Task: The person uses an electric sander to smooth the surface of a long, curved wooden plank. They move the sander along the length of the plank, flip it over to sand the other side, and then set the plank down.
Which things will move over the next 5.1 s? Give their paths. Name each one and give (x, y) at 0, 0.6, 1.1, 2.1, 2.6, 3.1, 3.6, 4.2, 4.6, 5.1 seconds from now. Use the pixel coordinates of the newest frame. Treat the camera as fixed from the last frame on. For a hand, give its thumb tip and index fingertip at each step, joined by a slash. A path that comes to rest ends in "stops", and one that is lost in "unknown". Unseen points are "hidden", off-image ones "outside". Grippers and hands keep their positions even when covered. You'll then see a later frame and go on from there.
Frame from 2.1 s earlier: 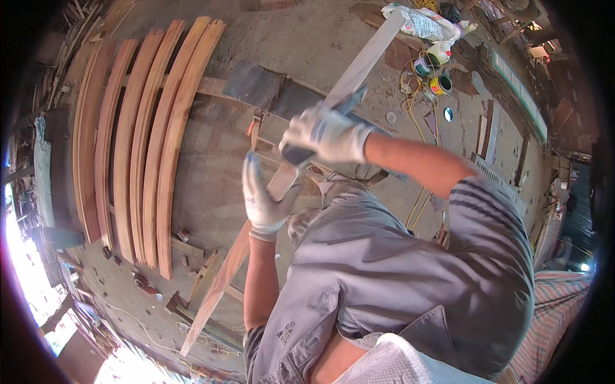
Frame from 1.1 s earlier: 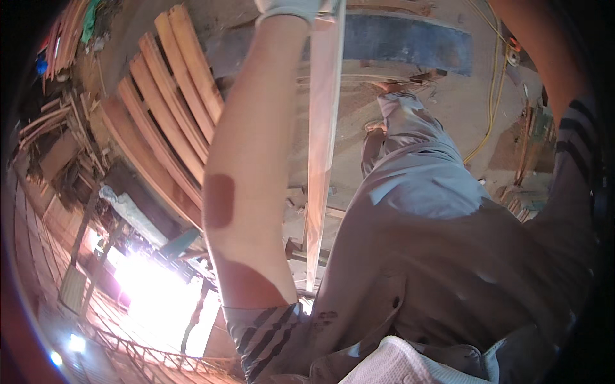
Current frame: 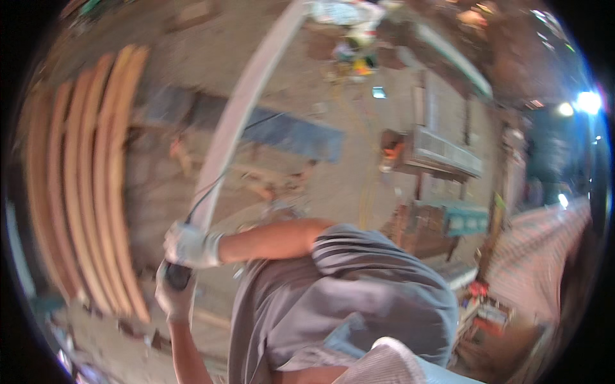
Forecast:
electric hand sander: (179, 271) (261, 73) (265, 90) (202, 227) (222, 191) (186, 315) (198, 242) (239, 100) (191, 201) (196, 166)
left hand: (194, 271)/(172, 257) (254, 84)/(242, 74) (267, 102)/(257, 80) (209, 238)/(186, 223) (213, 185)/(206, 188) (177, 318)/(176, 313) (188, 241)/(183, 236) (239, 204)/(220, 185) (211, 280)/(183, 284) (212, 284)/(182, 289)
right hand: (181, 252)/(181, 252) (262, 62)/(260, 60) (281, 76)/(278, 78) (212, 216)/(199, 212) (244, 180)/(216, 166) (197, 312)/(176, 299) (213, 248)/(183, 231) (256, 100)/(241, 81) (204, 205)/(186, 186) (208, 169)/(194, 140)

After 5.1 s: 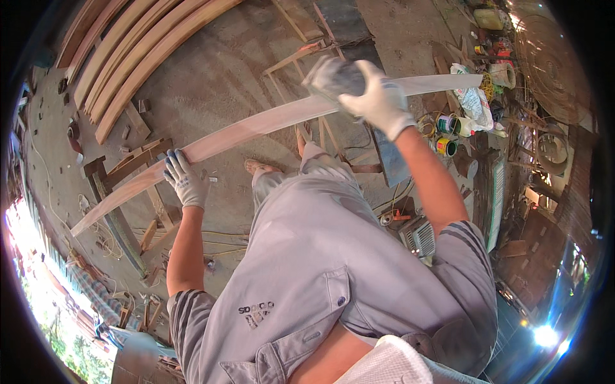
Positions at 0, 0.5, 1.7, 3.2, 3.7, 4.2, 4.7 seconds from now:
electric hand sander: (336, 81) (445, 76) (133, 190) (103, 203) (96, 210) (141, 185) (92, 212)
left hand: (203, 171)/(175, 149) (204, 171)/(172, 150) (262, 237)/(258, 239) (92, 213)/(86, 207) (72, 211)/(78, 208) (113, 178)/(120, 177) (76, 214)/(81, 208)
right hand: (345, 94)/(357, 65) (448, 75)/(462, 67) (137, 199)/(129, 173) (114, 204)/(100, 189) (92, 216)/(85, 203) (154, 180)/(140, 159) (97, 213)/(91, 199)

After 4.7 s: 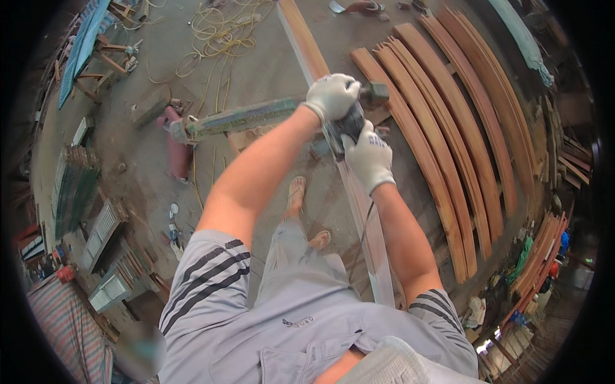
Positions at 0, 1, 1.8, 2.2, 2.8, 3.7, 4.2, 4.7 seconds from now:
electric hand sander: (346, 120) (382, 249) (380, 216) (378, 196) (394, 308) (396, 324) (387, 248) (317, 69)
left hand: (357, 85)/(353, 90) (397, 227)/(393, 223) (333, 50)/(329, 46) (404, 173)/(394, 160) (408, 311)/(406, 301) (405, 325)/(403, 317) (389, 231)/(391, 220) (247, 129)/(242, 112)
right hand: (345, 138)/(363, 128) (377, 265)/(398, 246) (329, 82)/(346, 62) (380, 209)/(397, 185) (389, 316)/(404, 305) (386, 329)/(414, 317) (375, 257)/(401, 233) (314, 73)/(335, 54)

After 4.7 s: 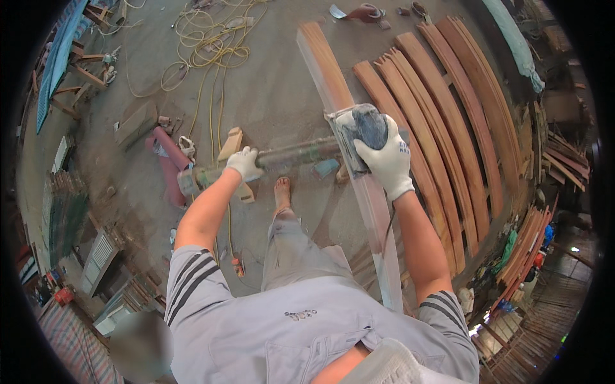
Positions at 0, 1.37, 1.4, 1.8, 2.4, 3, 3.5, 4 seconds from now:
electric hand sander: (361, 134) (319, 20) (317, 21) (342, 64) (339, 64) (368, 42) (376, 126) (328, 43)
left hand: (264, 171)/(255, 148) (269, 182)/(264, 165) (268, 182)/(264, 166) (272, 179)/(268, 162) (279, 168)/(275, 153) (288, 143)/(277, 132) (235, 150)/(233, 157) (227, 157)/(225, 165)
right hand: (359, 142)/(381, 118) (312, 13)/(335, 3) (311, 10)/(335, 0) (339, 64)/(357, 46) (339, 45)/(339, 24) (356, 27)/(359, 24) (378, 130)/(394, 107) (323, 40)/(342, 24)

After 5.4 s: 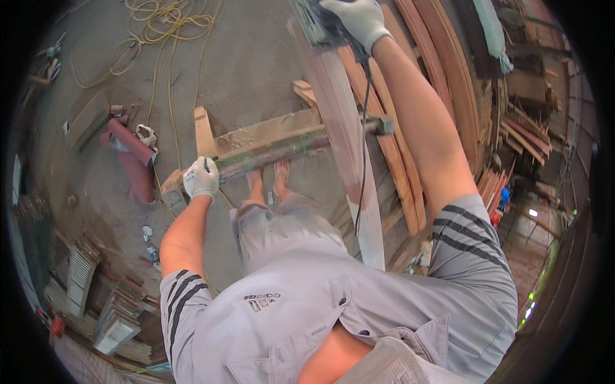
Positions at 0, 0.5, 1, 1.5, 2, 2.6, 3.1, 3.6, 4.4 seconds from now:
electric hand sander: (329, 21) (379, 177) (366, 123) (368, 126) (379, 221) (362, 121) (382, 229) (388, 267) (362, 308)
long wooden plank: (356, 168) (356, 168) (356, 168) (356, 168) (356, 168) (356, 168) (356, 168) (356, 168) (371, 243)
left hand: (209, 159)/(206, 165) (207, 158)/(205, 164) (206, 158)/(202, 164) (201, 155)/(198, 160) (202, 156)/(199, 159) (196, 156)/(192, 159) (258, 154)/(264, 134) (350, 232)/(373, 217) (378, 230)/(379, 216)
right hand: (324, 2)/outside (379, 193)/(400, 172) (365, 136)/(385, 111) (368, 140)/(391, 113) (378, 236)/(397, 218) (365, 127)/(384, 104) (380, 244)/(395, 228) (382, 277)/(393, 271) (359, 313)/(356, 311)

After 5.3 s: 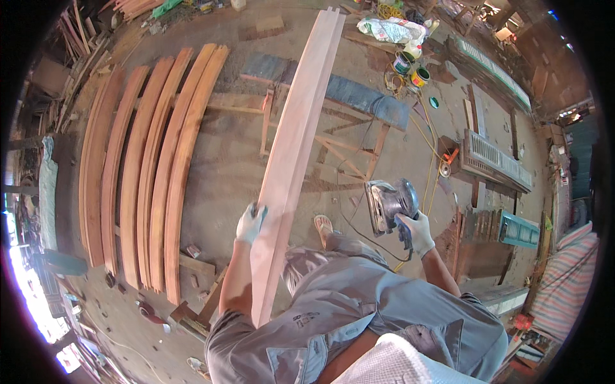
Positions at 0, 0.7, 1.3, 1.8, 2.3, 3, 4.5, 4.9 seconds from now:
electric hand sander: (392, 205) (397, 238) (370, 245) (347, 210) (249, 175) (208, 239) (257, 148) (274, 115)
long wooden plank: (283, 182) (270, 170) (283, 193) (262, 261) (262, 272) (251, 284) (251, 188) (251, 188)
left hand: (265, 206)/(261, 208) (262, 163)/(255, 171) (265, 209)/(256, 208) (262, 305)/(267, 293) (252, 286)/(245, 275) (246, 295)/(238, 285) (256, 161)/(226, 149) (280, 102)/(263, 81)
right hand: (398, 215)/(399, 213) (401, 248)/(401, 249) (375, 249)/(375, 249) (361, 221)/(361, 222) (264, 170)/(273, 168) (219, 230)/(197, 229) (255, 172)/(271, 141) (342, 129)/(354, 121)

